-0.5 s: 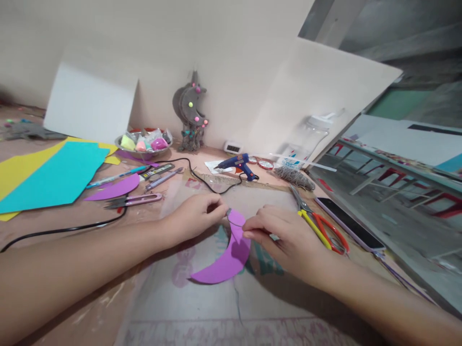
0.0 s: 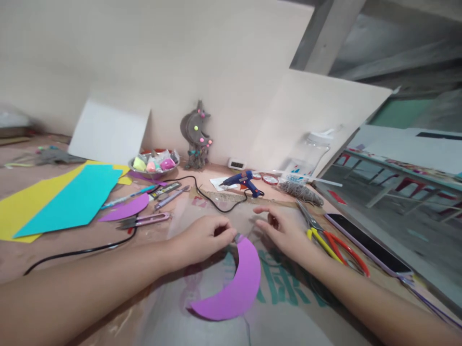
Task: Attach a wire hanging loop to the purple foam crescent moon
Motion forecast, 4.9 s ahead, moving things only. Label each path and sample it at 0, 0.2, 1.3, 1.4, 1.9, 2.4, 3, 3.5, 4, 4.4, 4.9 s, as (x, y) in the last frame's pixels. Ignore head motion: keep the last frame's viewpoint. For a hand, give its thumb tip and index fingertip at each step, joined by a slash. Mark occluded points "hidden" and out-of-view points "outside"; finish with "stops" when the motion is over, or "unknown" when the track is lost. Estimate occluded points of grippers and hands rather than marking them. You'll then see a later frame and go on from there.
purple foam crescent moon: (241, 290) (240, 286) (241, 285) (241, 285) (241, 288) (242, 295) (242, 303) (245, 284) (246, 283) (245, 288) (246, 303)
left hand: (235, 230)/(226, 242) (235, 230)/(226, 241) (234, 230)/(225, 240) (234, 230)/(224, 241) (234, 232)/(225, 243) (237, 237)/(225, 248) (237, 242)/(227, 253) (235, 230)/(228, 245) (236, 227)/(229, 242) (236, 231)/(229, 244) (238, 240)/(228, 252)
right hand: (258, 217)/(256, 212) (260, 216)/(253, 209) (252, 231)/(250, 236) (250, 232)/(250, 236) (251, 231)/(249, 234) (248, 232)/(246, 235) (248, 233)/(246, 237) (260, 220)/(255, 212) (271, 213)/(267, 210) (249, 234)/(240, 224) (248, 236)/(249, 240)

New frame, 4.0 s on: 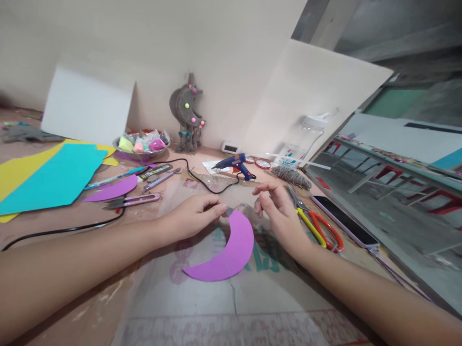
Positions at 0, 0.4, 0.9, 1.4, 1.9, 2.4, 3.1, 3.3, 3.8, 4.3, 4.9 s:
purple foam crescent moon: (235, 257) (234, 261) (234, 273) (236, 277) (236, 259) (232, 247) (232, 247) (234, 250) (233, 257) stops
grey twine strand: (230, 211) (232, 216) (233, 223) (233, 223) (230, 213) (227, 205) (229, 205) (229, 206) (225, 210) (227, 210) (230, 209)
left hand: (227, 207)/(220, 221) (227, 211)/(220, 223) (229, 218)/(219, 230) (229, 221)/(223, 233) (227, 208)/(219, 222) (224, 200)/(216, 214) (223, 208)/(230, 203) (224, 206)/(228, 205) (217, 191)/(215, 201) (222, 205)/(222, 213) (226, 206)/(224, 217)
right hand: (262, 193)/(258, 191) (240, 213)/(231, 204) (238, 215)/(240, 219) (237, 215)/(238, 218) (255, 193)/(252, 188) (239, 211)/(243, 224) (239, 212)/(245, 225) (239, 212)/(244, 226) (238, 215)/(244, 230) (239, 214)/(245, 229) (254, 193)/(257, 206)

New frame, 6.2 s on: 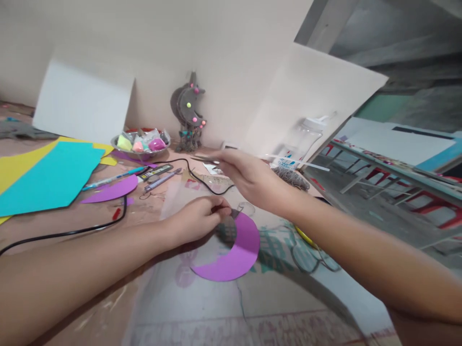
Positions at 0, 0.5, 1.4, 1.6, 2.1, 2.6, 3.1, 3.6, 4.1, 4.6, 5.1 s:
pink thread snips: (212, 161) (243, 213) (245, 210) (244, 214) (243, 216) stops
left hand: (227, 211)/(227, 219) (231, 216)/(230, 222) (231, 219)/(230, 223) stops
right hand: (221, 163)/(205, 159) (252, 214)/(239, 207) (253, 210)/(241, 206) (252, 215)/(239, 210) (249, 218)/(238, 215) stops

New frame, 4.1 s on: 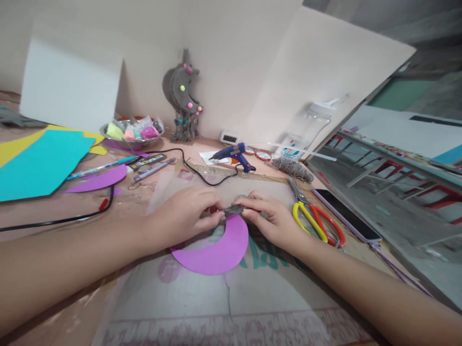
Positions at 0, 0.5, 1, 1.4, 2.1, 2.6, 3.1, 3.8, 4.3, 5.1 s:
pink thread snips: (238, 209) (238, 210) (238, 211) (237, 211) (241, 206) (240, 207) (241, 206) (237, 210) (241, 206) (252, 215)
left hand: (221, 215)/(219, 215) (222, 214)/(219, 215) (221, 214)/(218, 216) (221, 215)/(218, 217) (220, 214)/(219, 213) (219, 212)/(218, 212) (220, 213)/(217, 213) (219, 216)/(218, 215) (219, 214)/(218, 215) (222, 206)/(225, 205)
right hand: (243, 210)/(232, 207) (243, 212)/(231, 207) (243, 213)/(232, 206) (242, 214)/(231, 205) (247, 207)/(235, 200) (245, 209)/(234, 203) (246, 207)/(234, 200) (243, 212)/(232, 204) (247, 207)/(235, 198) (242, 219)/(241, 224)

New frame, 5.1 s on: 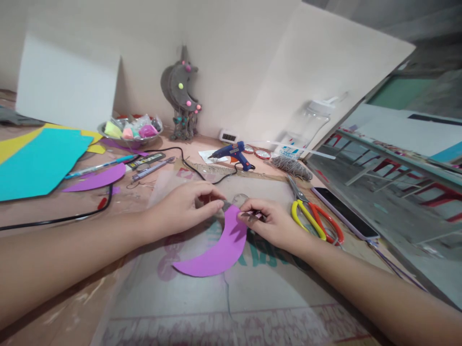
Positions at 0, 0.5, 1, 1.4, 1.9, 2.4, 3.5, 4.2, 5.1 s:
purple foam crescent moon: (227, 253) (226, 254) (230, 263) (229, 252) (207, 261) (206, 265) stops
pink thread snips: (251, 213) (251, 217) (250, 217) (255, 214) (260, 210) (237, 216) stops
grey twine strand: (232, 201) (233, 202) (232, 203) (232, 201) (230, 211) (231, 204) stops
left hand: (221, 204)/(225, 204) (222, 207)/(223, 211) (221, 209)/(220, 217) (222, 203)/(219, 210) (225, 212)/(216, 221) (223, 214)/(218, 222) stops
right hand: (241, 218)/(240, 222) (242, 222)/(238, 224) (241, 221)/(237, 223) (240, 215)/(241, 221) (257, 218)/(239, 202) (244, 216)/(234, 207) (244, 218)/(235, 207) (244, 216)/(234, 206) (242, 218)/(232, 209)

